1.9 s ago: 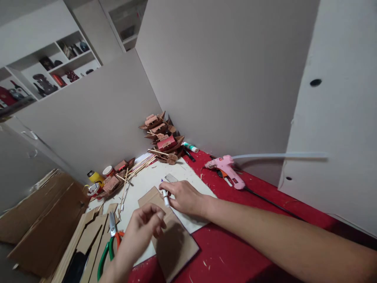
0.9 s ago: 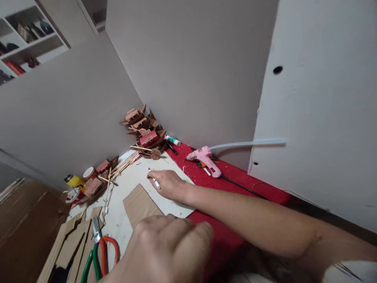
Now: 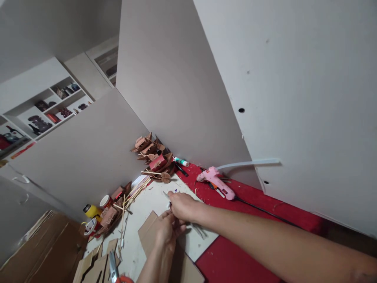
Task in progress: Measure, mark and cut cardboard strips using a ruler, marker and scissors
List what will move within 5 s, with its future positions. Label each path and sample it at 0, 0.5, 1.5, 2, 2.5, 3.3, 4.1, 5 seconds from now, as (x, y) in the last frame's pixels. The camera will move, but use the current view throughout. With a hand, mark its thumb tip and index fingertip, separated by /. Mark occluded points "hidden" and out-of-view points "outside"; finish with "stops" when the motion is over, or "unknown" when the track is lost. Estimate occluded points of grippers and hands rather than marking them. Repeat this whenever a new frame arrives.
white marker with purple tip: (170, 204) (168, 205) (169, 219) (153, 211) (161, 221) (166, 213) (162, 216) (161, 206)
clear plastic ruler: (186, 215) (183, 226) (160, 251) (165, 255) (171, 273) (161, 262) (165, 263) (154, 249)
rectangular cardboard sheet: (171, 253) (171, 253) (171, 253) (171, 253) (162, 267) outside outside outside
left hand: (173, 207)/(175, 207) (173, 208)/(173, 207) (153, 242)/(150, 233) (172, 262)/(162, 236) outside/(173, 253) outside/(159, 254) (155, 239)/(154, 239) (154, 247)/(160, 243)
right hand: (169, 206)/(170, 199) (164, 206)/(166, 202) (167, 222)/(163, 217) (156, 212)/(149, 211) (160, 224)/(155, 223) (162, 216)/(160, 212) (154, 225)/(156, 218) (154, 216)/(158, 207)

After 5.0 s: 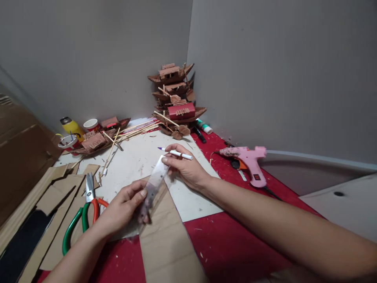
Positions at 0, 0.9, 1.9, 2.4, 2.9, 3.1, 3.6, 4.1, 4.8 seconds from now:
white marker with purple tip: (176, 153) (179, 160) (176, 161) (177, 163) (178, 160) (180, 160) (181, 160) (182, 159) (182, 157)
clear plastic ruler: (151, 193) (145, 186) (148, 167) (146, 158) (144, 154) (145, 155) stops
left hand: (151, 190)/(156, 188) (145, 174)/(138, 170) (150, 160)/(144, 161) (145, 157)/(140, 155) (145, 157)/(141, 155) (145, 157)/(140, 155) (145, 157)/(140, 156) (146, 156)/(140, 155) (121, 143)/(111, 133)
right hand: (162, 161)/(166, 153) (167, 155)/(170, 158) (166, 159)/(163, 159) (161, 166)/(163, 161) (162, 163)/(164, 160) (163, 161)/(166, 159) (165, 159)/(167, 157) (166, 158)/(169, 157) (168, 157)/(169, 155)

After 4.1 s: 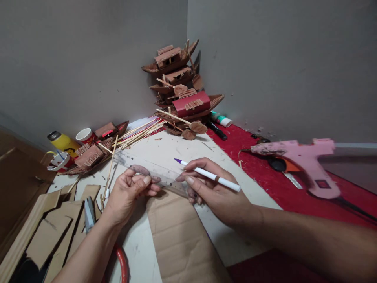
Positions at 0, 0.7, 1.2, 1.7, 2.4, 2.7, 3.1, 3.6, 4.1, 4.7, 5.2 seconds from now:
white marker with purple tip: (208, 175) (207, 171) (207, 173) (196, 175) (195, 177) (195, 177) (203, 176) (204, 179) (201, 190) (205, 179) (203, 181)
clear plastic ruler: (156, 175) (156, 172) (165, 204) (161, 263) (173, 251) (171, 247) (172, 250) (173, 256) (175, 260) (172, 248) (170, 248)
left hand: (156, 178)/(147, 175) (119, 163)/(103, 151) (170, 204)/(161, 215) (159, 221)/(146, 204) (169, 218)/(149, 200) (170, 218)/(149, 200) (172, 219)/(148, 199) (172, 222)/(150, 199) stops
right hand: (185, 176)/(187, 171) (186, 173)/(186, 169) (186, 178)/(186, 171) (181, 178)/(179, 176) (181, 181)/(179, 179) (181, 180)/(179, 178) (187, 174)/(177, 171) (186, 180)/(177, 181) (181, 200)/(184, 200) (184, 185)/(187, 185) (184, 186)/(183, 188)

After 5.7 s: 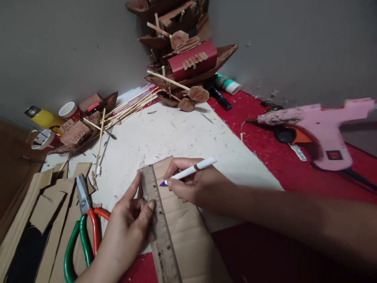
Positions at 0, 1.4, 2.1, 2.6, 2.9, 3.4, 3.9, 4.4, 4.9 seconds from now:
white marker with purple tip: (188, 171) (183, 182) (185, 182) (192, 167) (192, 168) (190, 171) (189, 174) (177, 193) (174, 194)
clear plastic ruler: (159, 224) (159, 225) (159, 225) (155, 226) (145, 224) (143, 224) (143, 225) stops
left hand: (157, 199)/(139, 175) (157, 199)/(139, 174) (157, 198)/(138, 174) (154, 201)/(136, 177) (145, 200)/(128, 177) (146, 202)/(128, 180) (144, 203)/(129, 180) (142, 203)/(129, 180) (141, 204)/(128, 180)
right hand: (170, 185)/(169, 184) (170, 189)/(167, 193) (172, 190)/(169, 193) (172, 181)/(172, 180) (171, 182)/(171, 181) (170, 184)/(169, 183) (168, 184)/(166, 185) (165, 198)/(163, 199) (164, 199)/(161, 202)

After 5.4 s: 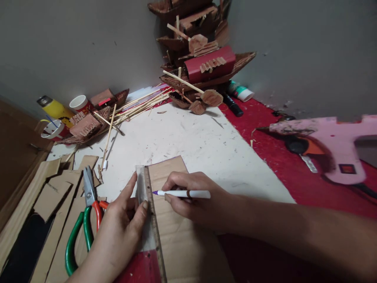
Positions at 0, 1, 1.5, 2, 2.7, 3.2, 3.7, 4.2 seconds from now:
white marker with purple tip: (182, 193) (191, 190) (249, 168) (235, 159) (235, 159) (233, 163) (224, 171) (218, 173)
clear plastic ruler: (149, 222) (149, 224) (183, 248) (199, 227) (194, 219) (194, 217) stops
left hand: (149, 200)/(135, 174) (151, 198)/(136, 174) (181, 211)/(150, 172) (202, 190)/(165, 163) (199, 188)/(164, 163) stops
right hand: (172, 196)/(169, 199) (177, 195)/(172, 196) (217, 175)/(208, 167) (215, 161)/(210, 157) (212, 160)/(208, 158) (211, 166)/(215, 168) (210, 178)/(210, 178) (205, 181)/(204, 180)

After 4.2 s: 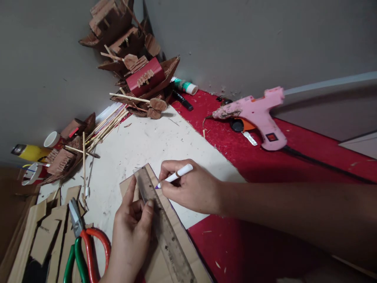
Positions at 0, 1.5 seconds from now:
white marker with purple tip: (174, 176) (188, 160)
clear plastic ruler: (162, 221) (105, 219)
left hand: (155, 197)/(134, 179) (100, 229)/(95, 204)
right hand: (164, 187)/(164, 186) (161, 157)/(155, 160)

